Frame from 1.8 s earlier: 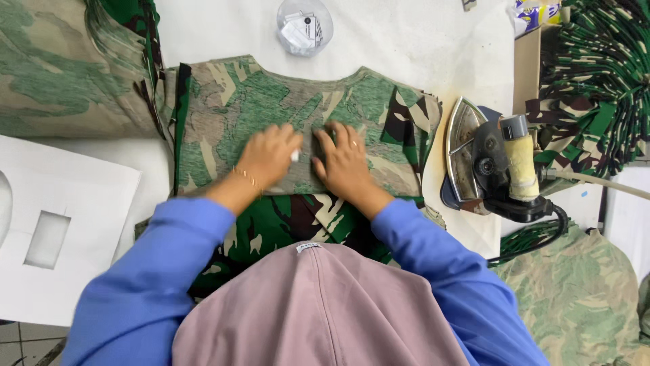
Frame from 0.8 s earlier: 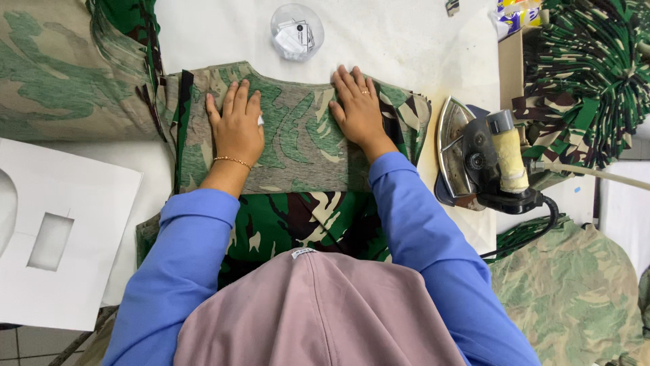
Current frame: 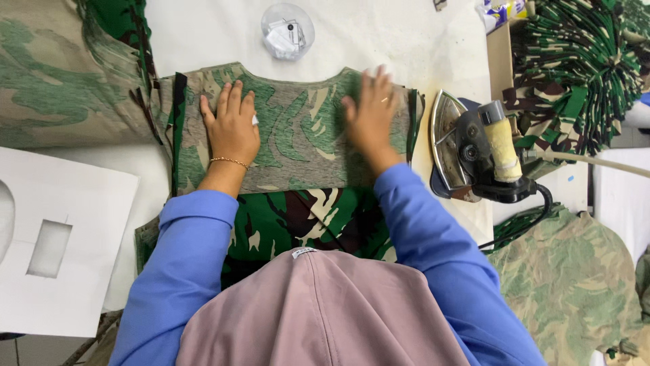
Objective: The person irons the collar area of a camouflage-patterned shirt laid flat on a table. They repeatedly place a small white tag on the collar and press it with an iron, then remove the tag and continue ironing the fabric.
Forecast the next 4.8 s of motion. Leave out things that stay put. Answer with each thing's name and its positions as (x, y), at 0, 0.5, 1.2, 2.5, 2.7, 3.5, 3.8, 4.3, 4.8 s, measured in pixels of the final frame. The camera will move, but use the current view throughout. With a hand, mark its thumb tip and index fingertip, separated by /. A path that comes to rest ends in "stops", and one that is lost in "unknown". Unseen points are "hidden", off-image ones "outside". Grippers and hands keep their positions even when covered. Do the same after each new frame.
stack of white labels: (254, 120) (254, 120) (285, 239) (296, 261) (295, 261) (257, 236) (254, 179) (270, 110) (271, 113)
small white size label: hidden hidden hidden hidden hidden (322, 210) (309, 146) (289, 104) (291, 107)
left hand: (254, 124)/(251, 94) (251, 124)/(251, 96) (281, 214)/(311, 201) (295, 233)/(318, 211) (295, 233)/(318, 210) (272, 219)/(281, 209) (273, 183)/(270, 180) (281, 119)/(275, 95) (281, 119)/(278, 99)
right hand: (346, 96)/(368, 68) (302, 144)/(310, 104) (315, 254)/(311, 238) (297, 269)/(305, 259) (297, 268)/(305, 258) (320, 212)/(324, 197) (310, 145)/(316, 138) (300, 117)/(302, 94) (297, 120)/(302, 100)

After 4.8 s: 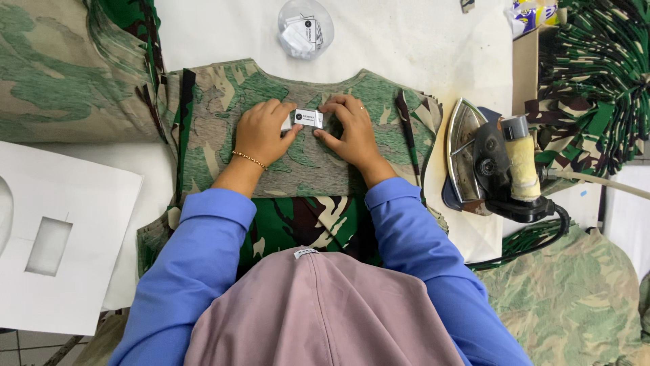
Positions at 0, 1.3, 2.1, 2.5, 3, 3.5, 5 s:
stack of white labels: (286, 122) (288, 122) (285, 123) (291, 121) (281, 137) (239, 226) (250, 231)
left hand: (297, 128)/(295, 107) (298, 129)/(295, 107) (300, 135)/(294, 108) (303, 130)/(300, 108) (296, 147)/(294, 126) (247, 222)/(249, 218) (245, 236)/(251, 223)
right hand: (314, 131)/(321, 111) (323, 123)/(328, 105) (319, 135)/(327, 110) (319, 132)/(325, 112) (329, 159)/(337, 132) (500, 145)/(537, 123) (485, 124)/(490, 140)

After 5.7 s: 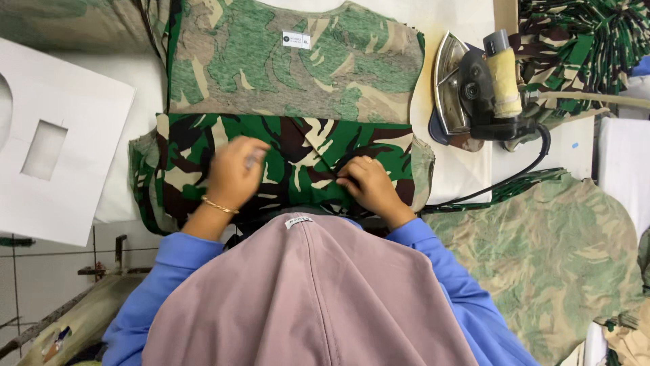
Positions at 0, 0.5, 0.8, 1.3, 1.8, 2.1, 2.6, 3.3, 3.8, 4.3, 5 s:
stack of white labels: (251, 160) (320, 175) (302, 192) (286, 173) (182, 61) (212, 42) outside (272, 33) (278, 53) (275, 50) (267, 158)
camouflage shirt panel: (289, 166) (300, 163) (305, 166) (304, 158) (293, 94) (293, 91) (289, 67) stops
left hand: (259, 154)/(266, 149) (322, 177)/(321, 168) (306, 193)/(303, 190) (285, 172)/(284, 173) (188, 67)/(192, 56) (222, 48)/(212, 46) (213, 3)/outside (269, 19)/(273, 16) (277, 56)/(283, 27) (285, 56)/(285, 35) (268, 145)/(289, 139)
right hand: (335, 183)/(341, 177) (351, 155)/(354, 152) (354, 169)/(356, 164) (369, 177)/(362, 163) (396, 83)/(393, 79) (364, 63)/(370, 67) (365, 17)/(372, 10) (289, 60)/(292, 20) (335, 81)/(355, 49) (348, 41)/(351, 4) (316, 138)/(317, 116)

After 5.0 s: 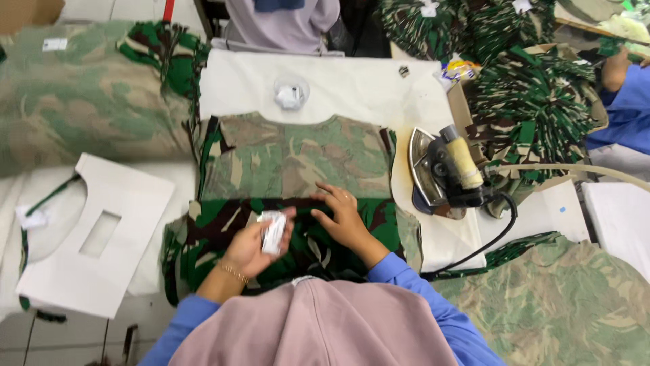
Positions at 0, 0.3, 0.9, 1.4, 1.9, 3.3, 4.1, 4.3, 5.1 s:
steam iron with yellow-wrapped handle: (443, 172) (443, 172) (443, 172) (443, 172) (443, 172) (443, 172) (443, 172) (443, 172) (360, 156)
stack of white labels: (272, 232) (286, 205) (287, 205) (289, 191) (266, 184) (282, 143) (263, 167) (239, 198) (244, 217)
small white size label: hidden hidden hidden (306, 194) (309, 165) (298, 146) stops
left hand: (273, 221)/(291, 216) (286, 197)/(294, 175) (287, 186)/(301, 185) (290, 173)/(305, 169) (279, 175)/(279, 173) (287, 151)/(286, 136) (272, 164)/(273, 145) (244, 192)/(249, 182) (238, 216)/(243, 200)
right hand: (311, 213)/(311, 197) (302, 218)/(309, 190) (294, 215)/(299, 188) (292, 197)/(305, 186) (314, 164)/(314, 143) (302, 147)/(302, 132) (318, 171)/(317, 158) (399, 129)/(399, 120) (342, 142)/(362, 131)

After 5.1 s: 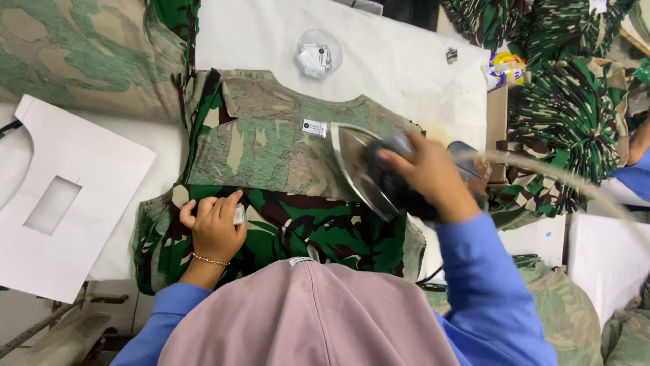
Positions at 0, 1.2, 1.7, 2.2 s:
steam iron with yellow-wrapped handle: (391, 173) (458, 198) (454, 208) (454, 208)
stack of white labels: (240, 215) (235, 219) (157, 261) (115, 266)
camouflage shirt panel: (295, 226) (295, 226) (289, 226) (274, 222)
left hand: (232, 211)/(241, 194) (233, 221)/(236, 205) (168, 250)/(178, 244) (128, 255)/(139, 250)
right hand: (377, 154)/(401, 141) (462, 165)/(482, 173) (227, 276)/(230, 258) (248, 220)/(249, 224)

